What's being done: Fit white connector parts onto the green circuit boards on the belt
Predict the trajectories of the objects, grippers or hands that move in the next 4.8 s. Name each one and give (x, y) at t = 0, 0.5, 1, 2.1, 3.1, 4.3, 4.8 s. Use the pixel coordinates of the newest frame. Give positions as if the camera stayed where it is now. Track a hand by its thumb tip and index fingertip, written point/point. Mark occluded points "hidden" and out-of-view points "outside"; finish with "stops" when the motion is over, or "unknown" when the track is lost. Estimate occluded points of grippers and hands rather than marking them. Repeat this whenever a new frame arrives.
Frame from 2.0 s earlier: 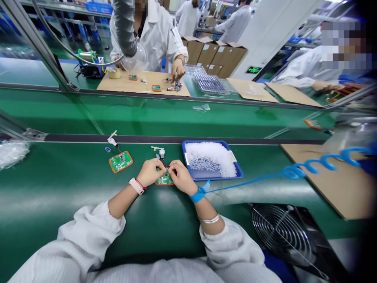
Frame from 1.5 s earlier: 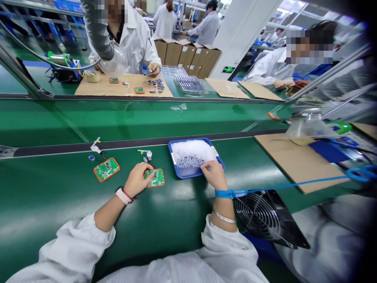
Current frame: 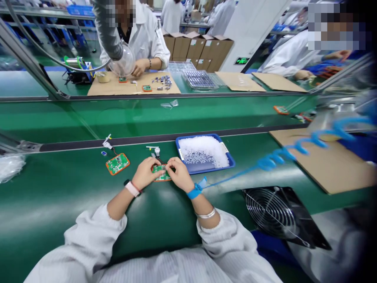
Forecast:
green circuit board with orange rim: (161, 173) (145, 120) (136, 127) (110, 130) stops
green circuit board with orange rim: (118, 164) (118, 164) (118, 164) (145, 175) (153, 182) (156, 178) (155, 179)
left hand: (164, 173)/(163, 167) (152, 127)/(142, 116) (141, 128)/(138, 120) (142, 180)/(138, 165) (154, 173)/(155, 173) (154, 172)/(156, 169) (154, 172)/(156, 169)
right hand: (168, 166)/(168, 169) (212, 160)/(212, 162) (208, 159)/(207, 162) (208, 158)/(206, 161) (156, 173)/(156, 176) (212, 161)/(212, 163) (211, 160)/(211, 164)

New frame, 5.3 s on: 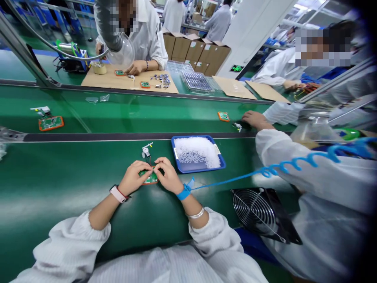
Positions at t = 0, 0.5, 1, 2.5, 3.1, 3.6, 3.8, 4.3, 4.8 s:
green circuit board with orange rim: (150, 177) (144, 178) (145, 179) (87, 126) stops
green circuit board with orange rim: (224, 116) (224, 116) (224, 116) (167, 139) (156, 173) (148, 180) (148, 179) (153, 177) (158, 173)
left hand: (153, 171)/(154, 171) (150, 170)/(152, 171) (147, 170)/(148, 171) (164, 149)/(163, 134) (154, 178)/(156, 163) (156, 168)/(157, 170) (154, 168)/(155, 171) (154, 168)/(156, 165) (155, 168)/(156, 166)
right hand: (155, 170)/(155, 172) (154, 170)/(154, 173) (153, 170)/(153, 174) (204, 160)/(203, 163) (204, 161)/(204, 164) (157, 169)/(157, 172) (159, 168)/(159, 172) (179, 161)/(178, 164) (200, 162)/(198, 164)

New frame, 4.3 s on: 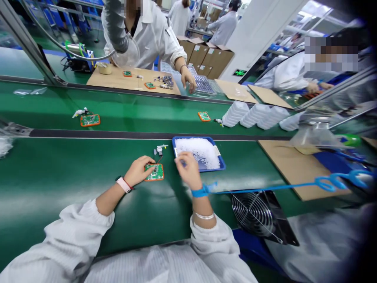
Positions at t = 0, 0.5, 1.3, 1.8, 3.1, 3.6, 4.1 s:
green circuit board with orange rim: (154, 172) (158, 169) (153, 173) (157, 173) (129, 122) (119, 122) (119, 122)
left hand: (155, 167)/(156, 164) (155, 167)/(157, 165) (155, 166)/(156, 168) (157, 177)/(156, 164) (128, 128)/(125, 120) (135, 147)/(134, 140) (133, 153)/(132, 147)
right hand: (179, 160)/(178, 163) (200, 162)/(198, 165) (158, 166)/(158, 170) (168, 161)/(167, 164) (206, 153)/(205, 152) (204, 148)/(202, 147) (207, 148)/(204, 148)

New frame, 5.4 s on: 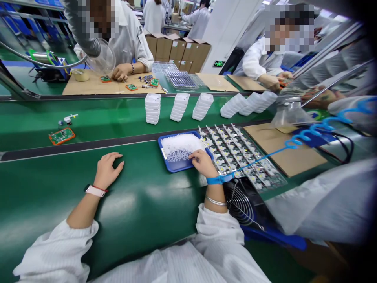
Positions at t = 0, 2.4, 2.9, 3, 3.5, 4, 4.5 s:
green circuit board with orange rim: hidden hidden hidden (147, 125) (142, 154) (146, 158) (149, 166)
left hand: (123, 161)/(122, 157) (127, 162)/(125, 157) (126, 162)/(124, 157) (126, 162)/(124, 157) (148, 167)/(139, 148) (151, 167)/(149, 151) (153, 172)/(150, 155)

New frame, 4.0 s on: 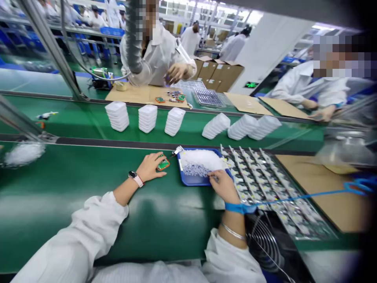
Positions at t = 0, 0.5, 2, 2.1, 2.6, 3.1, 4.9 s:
green circuit board with orange rim: (163, 164) (164, 173) (160, 184) stops
left hand: (166, 174)/(166, 158) (166, 179)/(166, 162) (164, 186)/(163, 176) (163, 177)/(164, 175) (160, 178)/(160, 180) (157, 178)/(158, 182) (164, 197)/(164, 177)
right hand: (211, 176)/(207, 176) (208, 174)/(207, 177) (173, 171)/(174, 172) (168, 173)/(169, 174) (162, 178)/(162, 181) (162, 179)/(161, 182) (207, 177)/(205, 179)

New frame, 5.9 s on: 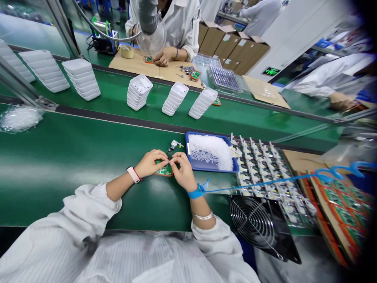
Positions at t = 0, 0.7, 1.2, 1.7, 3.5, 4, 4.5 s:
green circuit board with orange rim: (165, 168) (163, 169) (170, 131) (163, 117) (135, 97) stops
left hand: (168, 162)/(169, 163) (165, 163)/(164, 162) (172, 138)/(167, 121) (165, 122)/(163, 109) unknown
right hand: (171, 162)/(170, 165) (169, 163)/(168, 166) (188, 156)/(182, 156) (179, 157)/(177, 157) (178, 159)/(176, 161) (193, 147)/(190, 151) (218, 151)/(217, 153)

